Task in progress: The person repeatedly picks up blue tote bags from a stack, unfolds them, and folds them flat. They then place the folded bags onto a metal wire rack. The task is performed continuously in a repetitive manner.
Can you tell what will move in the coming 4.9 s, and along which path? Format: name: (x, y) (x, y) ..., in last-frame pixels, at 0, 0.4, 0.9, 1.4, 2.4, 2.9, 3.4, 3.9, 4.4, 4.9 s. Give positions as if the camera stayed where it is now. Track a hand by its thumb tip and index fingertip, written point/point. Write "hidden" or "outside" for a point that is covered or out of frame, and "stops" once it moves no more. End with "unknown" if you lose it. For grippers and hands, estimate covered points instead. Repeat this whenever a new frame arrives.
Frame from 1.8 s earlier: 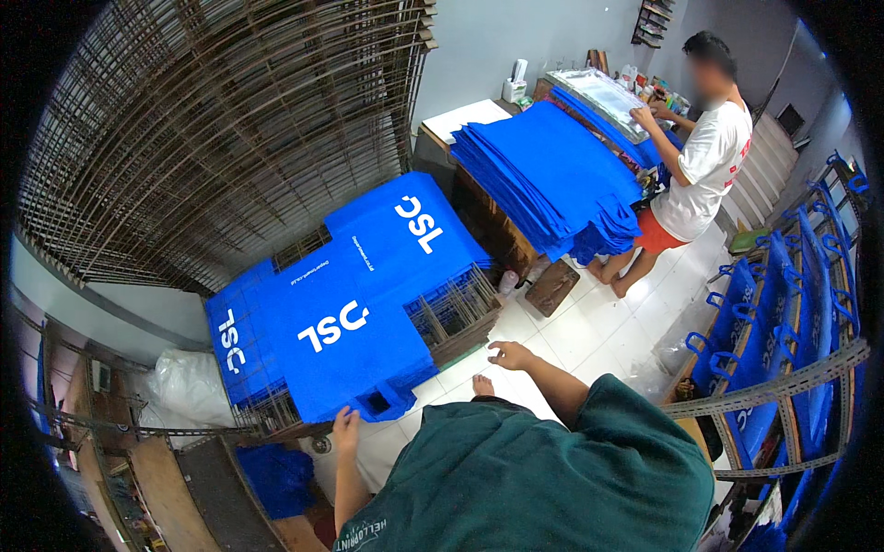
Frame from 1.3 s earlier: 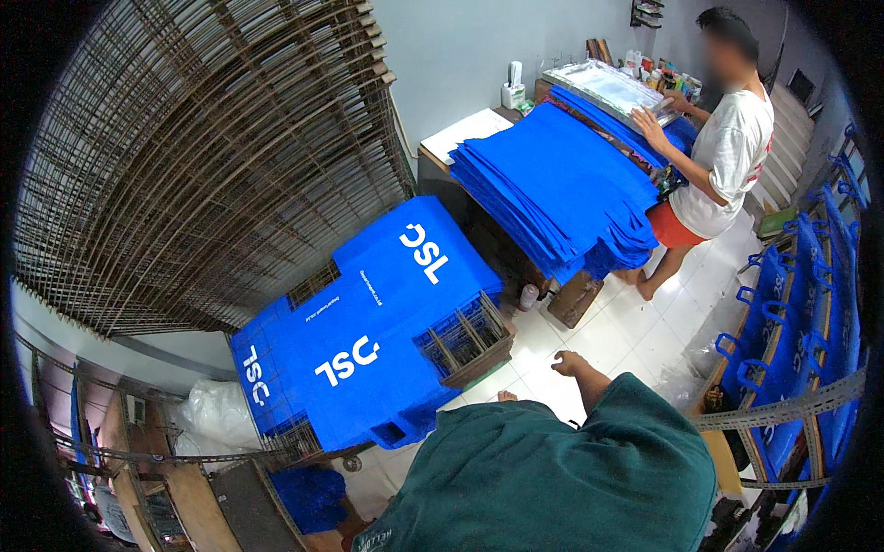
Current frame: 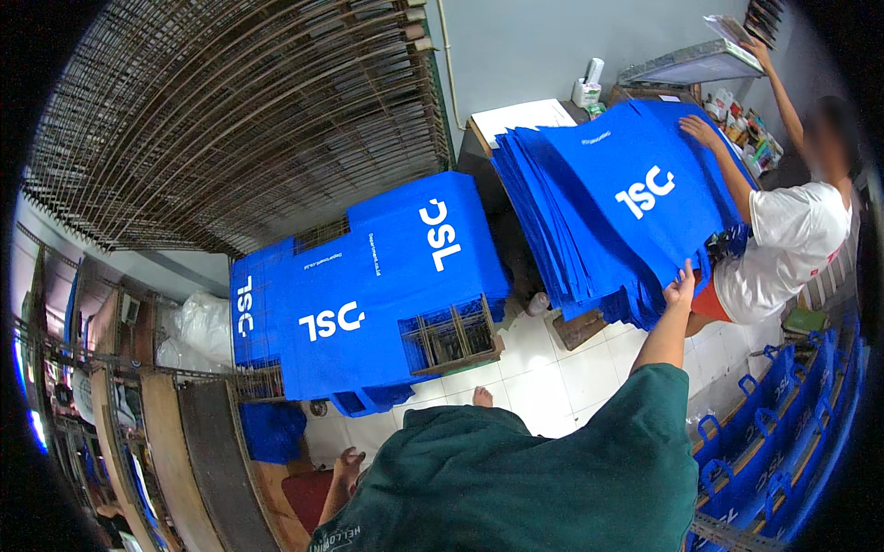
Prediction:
blue DSL tote bag: (638, 190) (604, 185) (682, 218) (625, 247) (169, 424) (177, 446) (196, 350) (199, 306) (264, 299) (263, 300)
left hand: (363, 454)/(354, 448) (359, 422)/(350, 413) (403, 256)/(387, 213) (462, 173)/(459, 142) (66, 425)/(72, 414) (101, 457)/(103, 451) (137, 341)/(142, 337) (167, 341)/(174, 334) (244, 356)/(241, 358) (239, 362)/(236, 363)
right hand: (688, 259)/(678, 267) (670, 221)/(680, 193) (768, 181)/(707, 98) (825, 218)/(718, 130) (341, 403)/(343, 428) (245, 389)/(243, 391) (228, 277)/(224, 266) (251, 305)/(249, 281) (312, 331)/(310, 323) (314, 337)/(315, 335)

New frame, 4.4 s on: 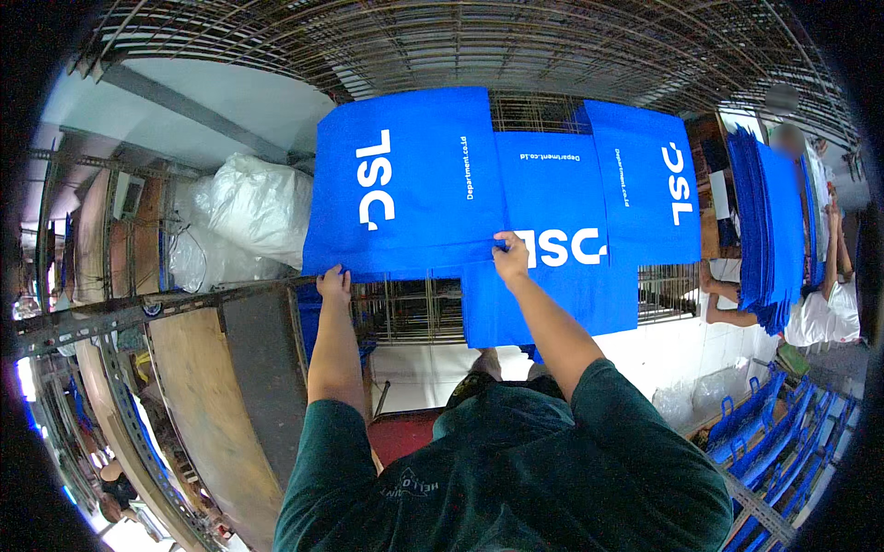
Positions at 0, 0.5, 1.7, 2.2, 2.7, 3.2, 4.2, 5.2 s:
blue DSL tote bag: (407, 182) (406, 184) (429, 189) stops
blue DSL tote bag: hidden hidden (835, 241) (796, 238) (791, 231) (811, 260) (696, 328) (574, 254)
metal wire rack shelf: hidden hidden (600, 44) (555, 204) (515, 194) (521, 202) stops
left hand: (339, 266)/(329, 267) (334, 275)/(320, 275) outside (472, 323)/(496, 325) (495, 322)/(492, 322) (724, 291)/(707, 279) (709, 338)/(706, 264) (468, 313)/(449, 288)
right hand: (498, 246)/(498, 234) (498, 255)/(501, 252) (714, 334)/(716, 332) (778, 308)/(770, 315) (770, 308)/(769, 310) (800, 304)/(797, 302) (747, 355)/(756, 303) (636, 309)/(636, 298)

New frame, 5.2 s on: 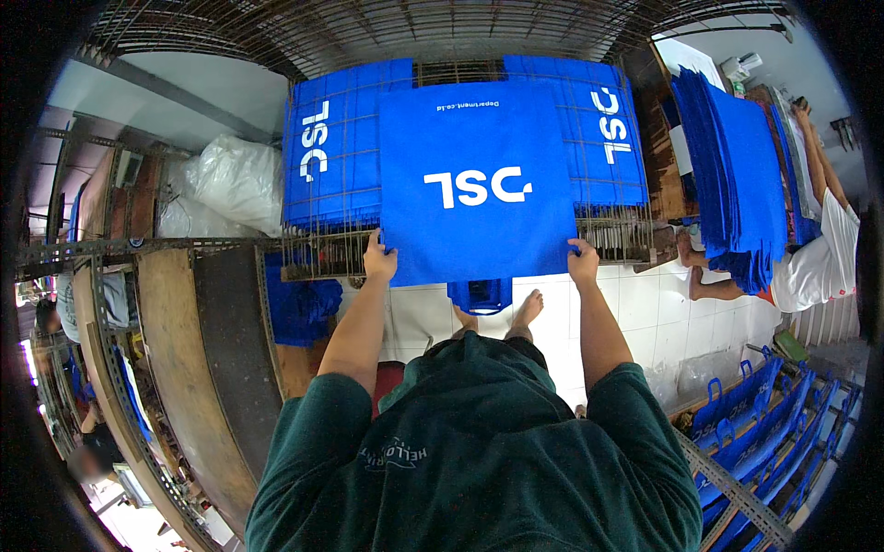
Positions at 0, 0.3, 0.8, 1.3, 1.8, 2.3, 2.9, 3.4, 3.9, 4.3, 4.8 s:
blue DSL tote bag: hidden hidden hidden hidden (797, 174) (797, 174) (797, 174) (797, 174) (784, 194) (780, 195) (778, 204)
left hand: (394, 252)/(377, 229) (394, 248)/(379, 225) (390, 250)/(376, 229) (388, 250)/(377, 231) (391, 249)/(385, 235) (382, 249)/(376, 236) (379, 250)/(371, 238) (373, 258)/(354, 247) (431, 372)/(420, 365) (448, 371)/(435, 366) (520, 308)/(504, 297)
right hand: (571, 253)/(571, 241) (574, 257)/(572, 240) (575, 262)/(574, 245) (573, 261)/(572, 247) (575, 260)/(574, 246) (570, 260)/(568, 246) (564, 258)/(562, 245) (604, 252)/(609, 241) (758, 261)/(766, 264) (755, 256)/(760, 250) (801, 239)/(803, 235)

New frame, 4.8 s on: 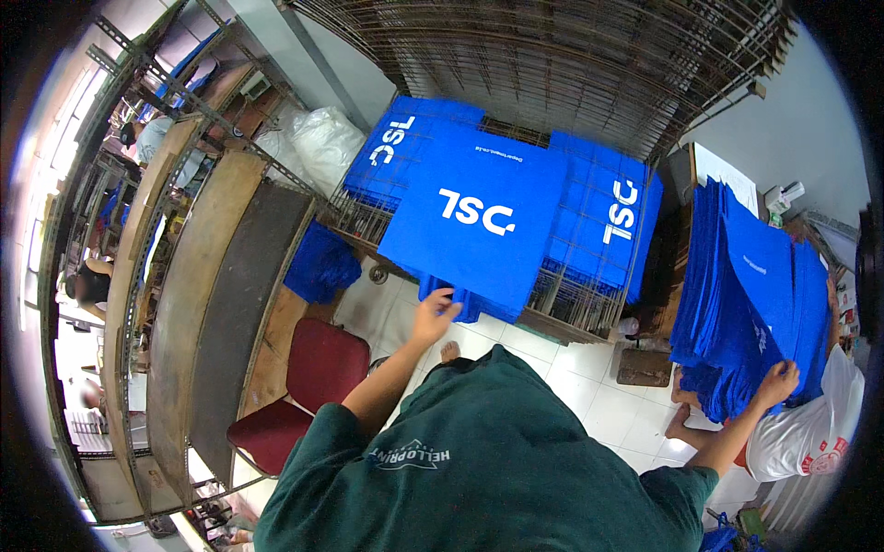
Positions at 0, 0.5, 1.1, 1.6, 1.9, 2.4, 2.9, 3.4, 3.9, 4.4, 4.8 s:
blue DSL tote bag: (760, 310) (739, 304) (549, 297) (592, 149) (616, 149) (607, 198) (603, 203) stops
left hand: (461, 307)/(454, 294) (524, 275)/(527, 255) (458, 226)/(470, 217) (497, 52)/(501, 56) (493, 107)/(514, 116) (527, 226)/(532, 208) (523, 244)/(515, 240) (515, 251)/(511, 248) stops

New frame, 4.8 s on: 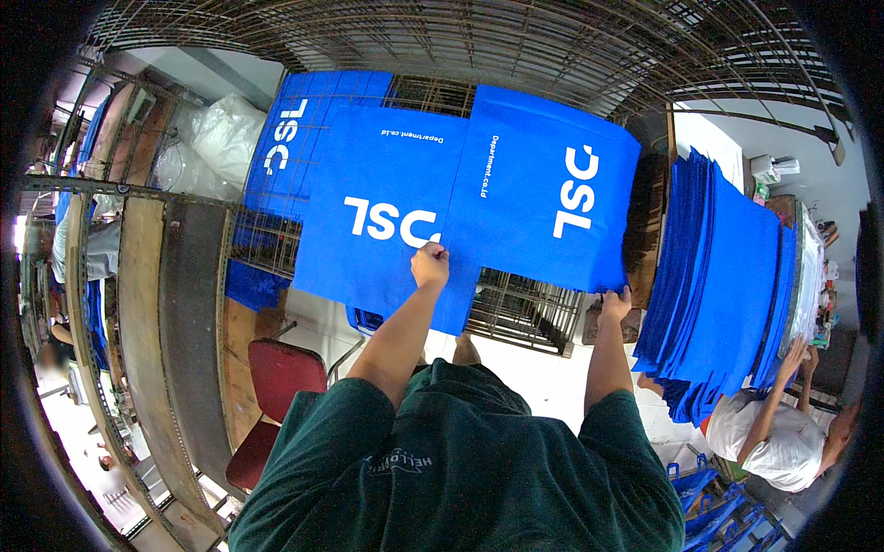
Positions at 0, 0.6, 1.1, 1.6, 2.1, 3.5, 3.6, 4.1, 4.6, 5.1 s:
blue DSL tote bag: hidden (799, 314) (799, 314) (737, 275) (706, 310) (128, 349) (129, 330) (156, 396) (126, 367) (137, 196)
left hand: (445, 254)/(441, 250) (411, 293)/(402, 296) (336, 343)/(326, 332) (330, 354)/(315, 338) (339, 345)/(326, 331) (179, 364)/(190, 327) (158, 368)/(167, 334) (94, 368)/(102, 349) (69, 369)/(73, 348) (91, 175)/(101, 166)
right hand: (609, 292)/(625, 285) (596, 308)/(606, 294) (744, 373)/(734, 350) (724, 334)/(730, 331) (798, 339)/(809, 337) unknown

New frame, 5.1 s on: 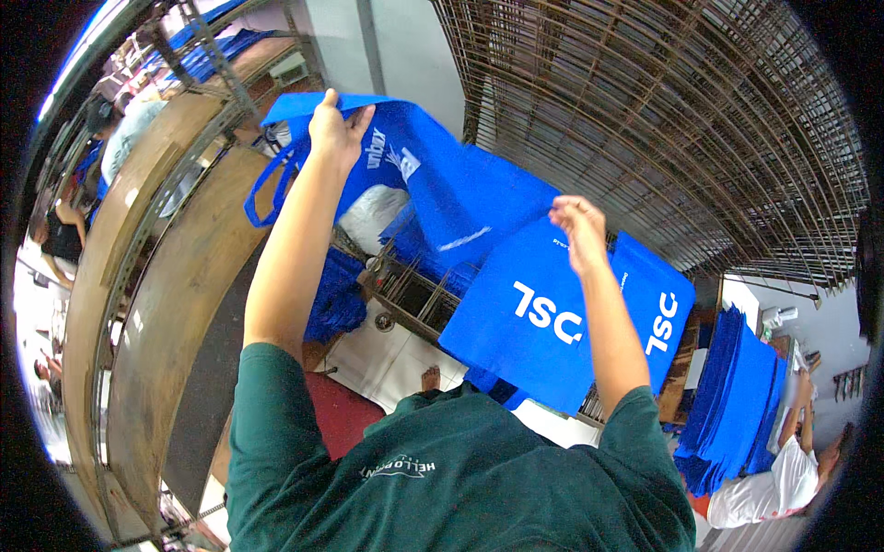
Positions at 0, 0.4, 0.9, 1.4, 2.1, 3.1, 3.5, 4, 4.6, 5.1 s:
blue DSL tote bag: (421, 172) (446, 169) (475, 209) (473, 207) (478, 208) (500, 223) stops
blue DSL tote bag: hidden hidden hidden hidden (762, 399) (762, 399) (739, 395) (736, 393) (740, 395) (718, 423)
metal wire rack shelf: hidden hidden hidden hidden hidden (652, 182) (601, 313) (557, 302) (571, 309) (571, 309)
left hand: (329, 90)/(344, 94) (359, 141)/(371, 135) (394, 231)/(387, 228) (385, 231)/(376, 228) (386, 222)/(369, 215) (635, 78)/(638, 81) (531, 303)/(535, 316) (502, 346)/(500, 360) (601, 398)/(585, 386) (736, 434)/(742, 425)
right hand: (560, 212)/(556, 203) (560, 257)/(562, 252) (497, 299)/(499, 290) (486, 306)/(490, 296) (492, 313)/(500, 301) (703, 487)/(704, 490) (712, 473)/(709, 476) (714, 471)/(711, 474) (730, 456)/(728, 457) (662, 462)/(671, 449)

